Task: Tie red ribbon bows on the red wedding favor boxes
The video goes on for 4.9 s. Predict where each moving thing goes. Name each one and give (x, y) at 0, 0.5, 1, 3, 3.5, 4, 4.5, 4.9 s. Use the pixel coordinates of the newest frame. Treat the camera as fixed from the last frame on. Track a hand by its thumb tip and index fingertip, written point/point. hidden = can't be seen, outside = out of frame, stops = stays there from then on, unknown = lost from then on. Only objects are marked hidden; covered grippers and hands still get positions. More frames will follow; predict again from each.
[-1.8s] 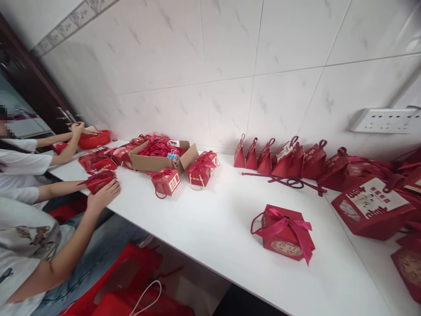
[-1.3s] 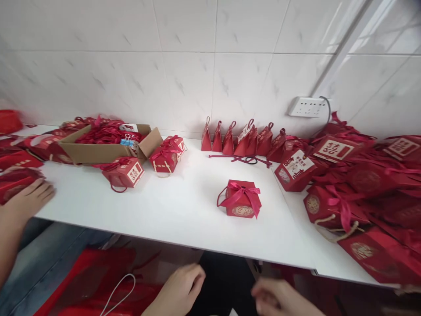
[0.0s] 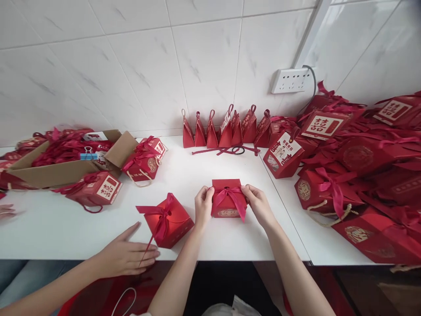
left hand: (156, 221)/(162, 235) (132, 228)/(139, 216) unknown
right hand: (241, 185)/(248, 198) (242, 187)/(245, 196) (259, 202)/(257, 214) unknown

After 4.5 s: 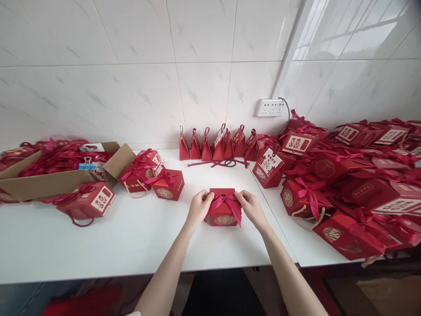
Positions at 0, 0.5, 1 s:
red favor box with pink bow and red cord handles: (224, 207) (223, 207) (232, 207)
left hand: (214, 192)/(208, 202) (206, 194)/(209, 204) (237, 228)/(240, 230)
right hand: (235, 189)/(241, 203) (244, 207)/(237, 191) (236, 226)/(253, 191)

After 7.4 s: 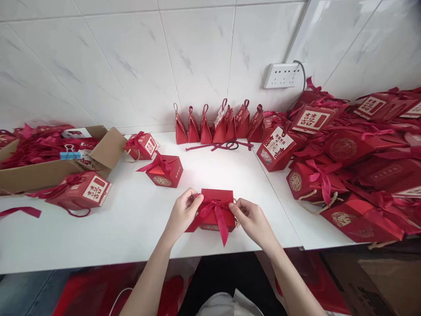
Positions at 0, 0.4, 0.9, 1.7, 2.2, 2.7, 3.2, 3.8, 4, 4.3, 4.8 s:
red favor box with pink bow and gold rope handles: (216, 211) (219, 214) (218, 217) (220, 226) (220, 224) (221, 223) (221, 222) (221, 223) (222, 225) (222, 224) (264, 209)
left hand: (203, 195)/(195, 206) (200, 206)/(196, 222) (203, 203)/(204, 203) (205, 211)/(203, 211) (205, 214)/(202, 213) (205, 215)/(203, 220) (201, 214)/(200, 214) (201, 215)/(199, 219) (202, 216)/(201, 218) (201, 220)/(202, 210) (221, 218)/(227, 211)
right hand: (229, 202)/(238, 217) (234, 198)/(241, 214) (235, 202)/(244, 216) (236, 205)/(246, 219) (238, 204)/(246, 219) (239, 204)/(248, 219) (238, 205)/(246, 219) (238, 206)/(246, 221) (250, 209)/(244, 216) (234, 248)/(235, 193) (288, 207)/(266, 199)

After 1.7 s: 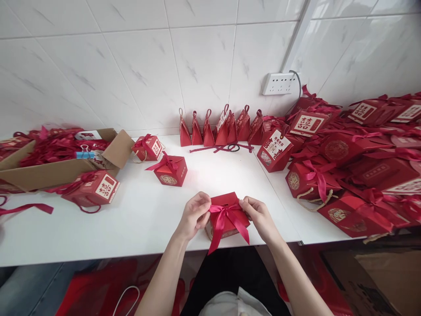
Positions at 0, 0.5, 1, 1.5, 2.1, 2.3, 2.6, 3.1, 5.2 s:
red favor box with pink bow and gold rope handles: (225, 216) (225, 215) (226, 214) (226, 214) (226, 215) (226, 216) (226, 216) (264, 202) hidden
left hand: (211, 204)/(208, 205) (210, 208)/(207, 208) (210, 209)/(208, 215) (206, 208)/(205, 209) (207, 210)/(204, 214) (207, 210)/(206, 213) (206, 215)/(207, 206) (225, 211)/(230, 205) (160, 174)/(149, 169)
right hand: (239, 199)/(248, 213) (240, 198)/(248, 213) (241, 199)/(250, 213) (240, 199)/(248, 214) (241, 201)/(248, 215) (251, 203)/(246, 210) (237, 240)/(238, 190) (286, 200)/(266, 195) unknown

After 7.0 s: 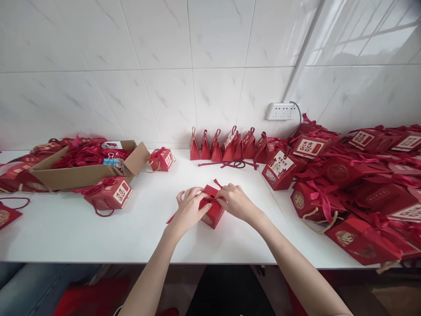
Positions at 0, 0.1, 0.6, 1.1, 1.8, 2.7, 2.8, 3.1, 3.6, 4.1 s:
small red favor box with dark red ribbon: (211, 208) (213, 207) (214, 208) (217, 197) (214, 192) (211, 191) (211, 192) (212, 191) (214, 188) (219, 181)
left hand: (209, 203)/(210, 200) (205, 201)/(211, 201) (207, 195)/(209, 200) (211, 185)/(211, 186) (213, 192)/(208, 179) (212, 203)/(204, 179) (212, 203)/(204, 181) (215, 204)/(200, 181) (216, 202)/(199, 179) (217, 190)/(232, 179)
right hand: (218, 198)/(215, 201) (219, 199)/(219, 204) (216, 196)/(215, 199) (220, 186)/(219, 187) (225, 194)/(216, 191) (223, 194)/(216, 190) (222, 192)/(217, 192) (225, 194)/(226, 204) (227, 201)/(220, 202) (227, 194)/(224, 190)

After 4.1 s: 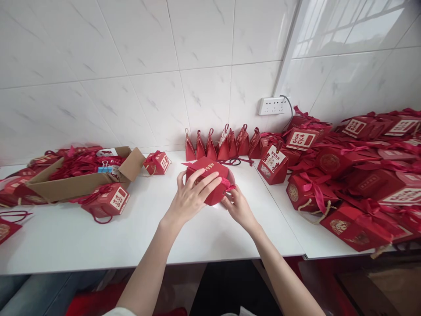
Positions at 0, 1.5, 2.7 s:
red wrapped candies: hidden (253, 211) (237, 207)
left hand: (209, 191)/(222, 179) (212, 200)/(197, 174) (212, 195)/(211, 173)
right hand: (220, 194)/(217, 190) (244, 195)/(243, 199) (223, 202)/(228, 196)

